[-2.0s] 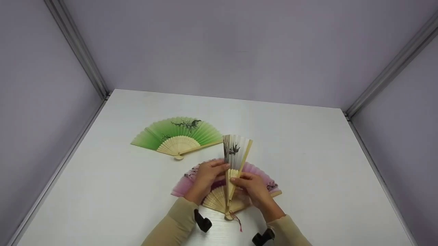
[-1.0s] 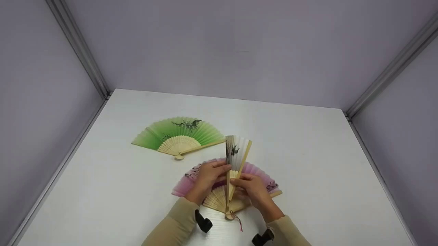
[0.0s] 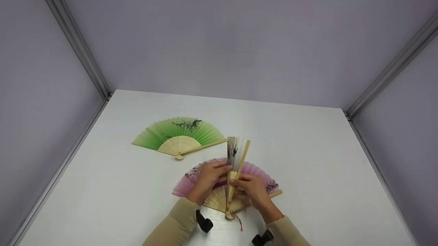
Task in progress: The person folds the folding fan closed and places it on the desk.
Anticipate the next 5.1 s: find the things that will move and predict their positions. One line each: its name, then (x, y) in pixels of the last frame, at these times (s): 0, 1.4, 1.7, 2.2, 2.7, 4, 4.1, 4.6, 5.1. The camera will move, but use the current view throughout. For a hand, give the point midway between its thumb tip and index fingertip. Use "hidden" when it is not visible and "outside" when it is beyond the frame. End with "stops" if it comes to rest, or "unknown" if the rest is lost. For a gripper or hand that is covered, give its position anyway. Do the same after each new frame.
white bamboo folding fan with ink painting: (234, 172) (234, 172) (234, 172) (234, 173) (234, 172) (252, 153) (254, 152) (258, 152) (268, 147)
left hand: (232, 163) (233, 164) (234, 164) (235, 164) (236, 164) (246, 160) (248, 159) (253, 159) (265, 154)
right hand: (231, 177) (230, 176) (229, 177) (230, 177) (230, 177) (248, 157) (250, 156) (257, 154) (270, 149)

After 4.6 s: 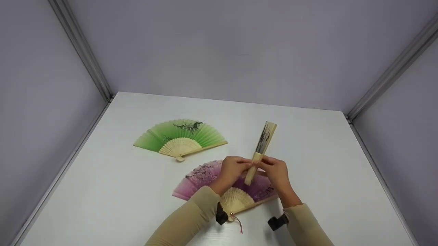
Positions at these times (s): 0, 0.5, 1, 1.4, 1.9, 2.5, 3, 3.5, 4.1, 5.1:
white bamboo folding fan with ink painting: (259, 154) (268, 149) (274, 145) (276, 144) (277, 150) stops
left hand: (254, 161) (265, 156) (272, 151) (274, 152) (274, 157) (273, 163) (273, 166) (256, 159) (227, 157) (172, 178)
right hand: (257, 156) (270, 151) (276, 149) (278, 149) (279, 155) (279, 157) (284, 156) (300, 165) (301, 173) (285, 196)

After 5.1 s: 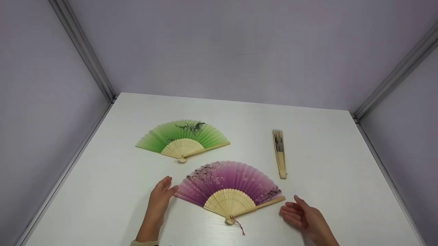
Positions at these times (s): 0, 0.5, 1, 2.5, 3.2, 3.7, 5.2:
purple floral folding fan: (230, 187) (230, 187) (230, 187) (230, 189) (231, 184) (230, 179) (232, 168)
left hand: (174, 179) (171, 187) (174, 188) (171, 187) (173, 186) (185, 185) (210, 181)
right hand: (289, 198) (271, 205) (254, 208) (243, 207) (247, 203) (247, 197) (249, 185)

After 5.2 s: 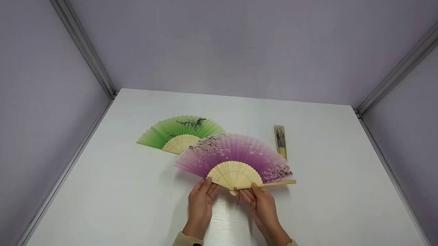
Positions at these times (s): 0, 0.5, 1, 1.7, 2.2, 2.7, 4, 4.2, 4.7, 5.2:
left hand: (212, 175) (212, 176) (213, 177) (214, 176) (216, 176) (218, 174) (220, 174) stops
right hand: (251, 180) (248, 180) (245, 181) (244, 183) (245, 183) (245, 183) (244, 185) stops

